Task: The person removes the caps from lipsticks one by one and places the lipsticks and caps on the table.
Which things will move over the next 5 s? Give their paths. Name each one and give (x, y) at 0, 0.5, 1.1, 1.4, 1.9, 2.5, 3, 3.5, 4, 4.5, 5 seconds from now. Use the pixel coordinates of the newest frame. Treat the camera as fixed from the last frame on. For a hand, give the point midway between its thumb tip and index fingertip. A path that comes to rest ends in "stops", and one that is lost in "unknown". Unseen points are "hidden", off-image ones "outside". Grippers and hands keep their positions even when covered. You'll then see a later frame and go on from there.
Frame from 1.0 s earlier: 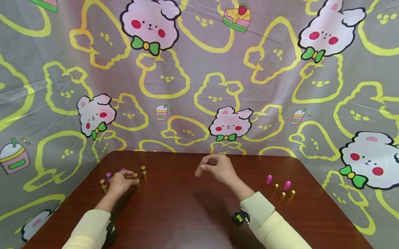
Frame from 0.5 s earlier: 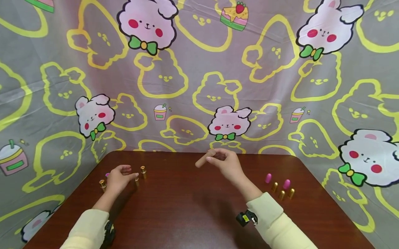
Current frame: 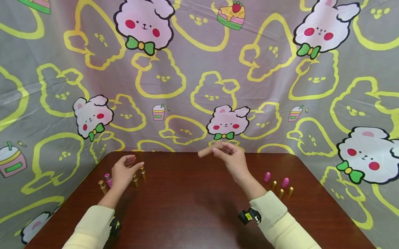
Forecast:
slim beige lipstick with silver inner tube: (204, 152) (206, 147) (205, 144) (205, 144) (204, 143) (202, 145) (201, 147) (201, 148) (200, 148) (200, 149) (191, 146)
beige lipstick cap: (216, 147) (219, 144) (218, 143) (217, 143) (217, 143) (215, 144) (214, 145) (214, 146) (213, 147) (213, 147) (234, 141)
left hand: (138, 160) (159, 154) (176, 150) (185, 148) (198, 146) (203, 146) (204, 147) (203, 148) (203, 149) (202, 150) (188, 148)

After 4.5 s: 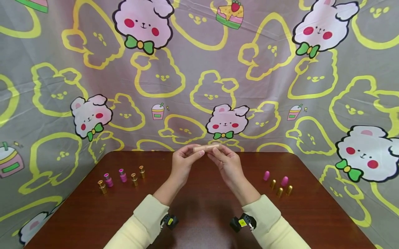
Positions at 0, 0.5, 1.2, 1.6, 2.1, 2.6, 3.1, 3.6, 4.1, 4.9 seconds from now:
slim beige lipstick with silver inner tube: (199, 149) (191, 145) (181, 149) (178, 150) (172, 151) (168, 153) (165, 159) (161, 164) (161, 170) (160, 176)
beige lipstick cap: (213, 147) (233, 140) (237, 144) (242, 147) (248, 154) (252, 161) (257, 170) (259, 178) (258, 185) (258, 188)
left hand: (201, 149) (187, 147) (178, 149) (177, 151) (172, 154) (168, 155) (166, 160) (161, 166) (162, 172) (160, 178)
right hand: (213, 146) (232, 138) (237, 143) (241, 146) (250, 153) (251, 161) (256, 171) (259, 181) (260, 187) (260, 190)

